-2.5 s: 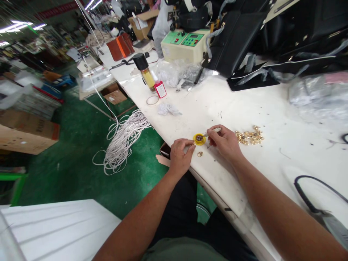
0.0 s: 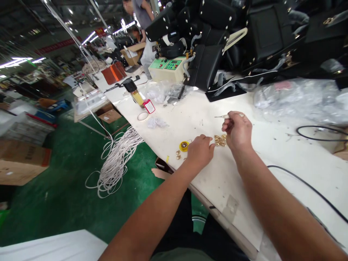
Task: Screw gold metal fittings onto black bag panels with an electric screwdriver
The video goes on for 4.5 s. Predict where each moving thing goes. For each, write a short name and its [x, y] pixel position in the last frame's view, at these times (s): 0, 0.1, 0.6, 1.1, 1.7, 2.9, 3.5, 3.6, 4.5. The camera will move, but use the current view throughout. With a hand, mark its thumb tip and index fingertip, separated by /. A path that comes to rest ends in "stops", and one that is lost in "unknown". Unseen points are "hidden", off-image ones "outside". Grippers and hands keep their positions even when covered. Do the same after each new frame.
small white-handled screwdriver: [227, 116] [228, 115] [224, 118] [198, 135] [193, 142] [189, 139] [184, 144] stops
gold metal fitting: hidden hidden hidden [192, 153] [172, 152] [175, 152] stops
left hand: [214, 145]/[212, 141] [218, 142]/[215, 138] [216, 139]/[218, 140] [191, 156]/[193, 153] [173, 154]/[175, 155] stops
right hand: [229, 113]/[230, 115] [230, 113]/[231, 115] [226, 114]/[227, 117] [196, 132]/[198, 133] [187, 143]/[190, 143] [186, 137]/[189, 139] [181, 141]/[185, 143] [181, 141]/[185, 143] [180, 139]/[183, 147]

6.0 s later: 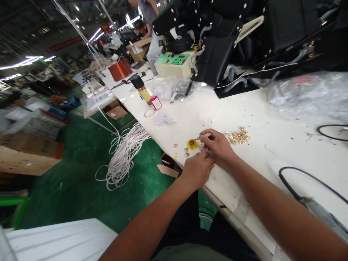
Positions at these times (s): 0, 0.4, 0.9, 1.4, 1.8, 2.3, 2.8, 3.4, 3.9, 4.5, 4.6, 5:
small white-handled screwdriver: [203, 136] [201, 139] [202, 140] [202, 138] [202, 139] [197, 145] [196, 146] [196, 147] [197, 147] [205, 138] [210, 133] [223, 125]
gold metal fitting: hidden [211, 163] [200, 156] [195, 156] [191, 156] [188, 154] [189, 155] [189, 156] stops
left hand: [213, 165]/[214, 164] [211, 166]/[212, 163] [200, 158]/[200, 158] [196, 159]/[196, 153] [190, 156]/[191, 153] [190, 156]/[190, 151] [191, 156]/[191, 152] [190, 158]/[189, 152] [190, 159]/[189, 154] [190, 162]/[190, 157] [190, 163]/[191, 158] [188, 162]/[189, 151]
right hand: [200, 136]/[201, 136] [197, 141]/[198, 141] [197, 140]/[199, 141] [199, 137]/[202, 138] [199, 137]/[201, 138] [194, 142]/[197, 145] [193, 143]/[196, 146] [191, 144]/[195, 148] [189, 144]/[196, 149] [201, 132]/[203, 138] [208, 128]/[209, 133] [223, 119]/[224, 125]

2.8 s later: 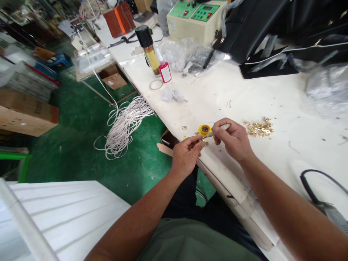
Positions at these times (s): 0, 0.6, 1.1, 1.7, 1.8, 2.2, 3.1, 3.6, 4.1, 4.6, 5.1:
small white-handled screwdriver: [215, 132] [216, 133] [218, 133] [228, 124] [234, 119] [253, 111] [273, 105] [220, 125] [218, 124] stops
gold metal fitting: hidden hidden hidden hidden hidden hidden hidden [223, 158] [202, 138] [198, 125] [197, 124]
left hand: [205, 142]/[203, 137] [204, 144]/[202, 137] [204, 145]/[202, 139] [202, 148]/[202, 142] [200, 149]/[202, 143] [198, 147]/[200, 136] [245, 132]/[245, 133] [226, 153]/[227, 153] [207, 141]/[209, 134] [199, 127]/[201, 121] [198, 126]/[200, 120]
right hand: [213, 127]/[214, 131] [211, 129]/[213, 134] [210, 128]/[215, 135] [226, 116]/[225, 123] [234, 112]/[232, 118] [257, 104]/[254, 111] [282, 96]/[276, 105] [217, 122]/[217, 124] [214, 124]/[214, 123] stops

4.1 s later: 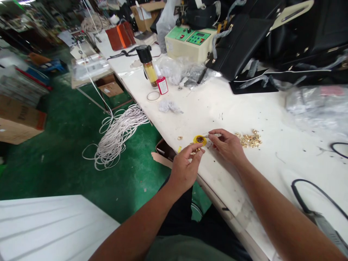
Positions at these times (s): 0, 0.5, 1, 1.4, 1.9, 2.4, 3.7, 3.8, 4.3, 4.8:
small white-handled screwdriver: [212, 136] [212, 136] [211, 137] [212, 137] [220, 131] [217, 136] [216, 138] [215, 138] [219, 140] [228, 131]
gold metal fitting: [198, 149] [194, 137] [192, 135] [192, 136] [194, 140] [197, 144] [198, 143] [198, 144] [199, 147] [201, 159]
left hand: [203, 152]/[204, 146] [195, 139]/[197, 132] [194, 137]/[195, 132] [196, 139]/[195, 132] [200, 144]/[197, 139] [202, 147]/[200, 144] [200, 146]/[202, 142] [200, 146]/[201, 141] [201, 151]/[200, 150] [205, 162]/[205, 162]
right hand: [209, 135]/[209, 135] [208, 135]/[209, 135] [208, 136]/[208, 135] [208, 137]/[208, 137] [218, 132]/[218, 129] [214, 135]/[214, 134] [211, 135]/[213, 138] [211, 135]/[214, 138] [218, 132]/[219, 140] [230, 123]/[227, 130]

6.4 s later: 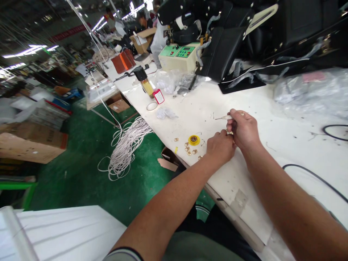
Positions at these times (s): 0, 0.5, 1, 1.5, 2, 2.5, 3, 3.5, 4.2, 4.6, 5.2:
small white-handled screwdriver: [228, 117] [229, 116] [203, 133] [203, 135] [202, 137] [205, 133] [200, 131] [198, 134] [199, 134] [216, 123] [249, 108]
gold metal fitting: hidden [213, 144] [185, 147] [184, 141] [181, 138] [184, 140] [183, 142] [184, 142] [187, 144] [193, 158] hidden
left hand: [234, 142]/[231, 140] [215, 139]/[218, 139] [189, 149]/[191, 145] [187, 143]/[190, 139] [185, 140]/[184, 135] [186, 143]/[187, 140] [187, 143]/[184, 142] [189, 143]/[186, 143] [189, 147]/[189, 145] [193, 158]/[196, 158] [226, 149]/[226, 146]
right hand: [230, 110]/[231, 117] [230, 109]/[230, 116] [199, 132]/[203, 134] [198, 136]/[200, 137] [197, 136]/[200, 139] [199, 132]/[202, 134] [198, 129]/[200, 132] [194, 131]/[198, 135] [197, 129]/[201, 136] [215, 118]/[219, 124] [252, 100]/[252, 109]

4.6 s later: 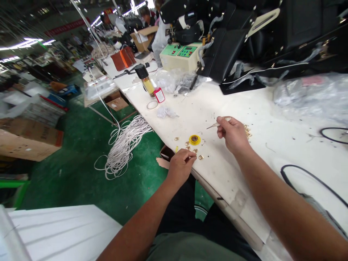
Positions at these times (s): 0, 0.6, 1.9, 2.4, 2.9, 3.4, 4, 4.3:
small white-handled screwdriver: [219, 123] [252, 109] [205, 132] stops
gold metal fitting: hidden hidden [208, 169] [201, 161] [199, 158] [199, 156] [198, 156] [196, 154]
left hand: [195, 157]/[197, 157] [227, 149]/[227, 146] [210, 172]/[211, 169] [202, 164]/[203, 161] [199, 161]/[202, 157] [199, 159]/[202, 157] [201, 158]/[198, 155] [198, 157]/[195, 155]
right hand: [217, 117]/[220, 124] [254, 101]/[254, 109] [200, 132]/[204, 134] [196, 135]/[200, 137] [198, 133]/[200, 133] stops

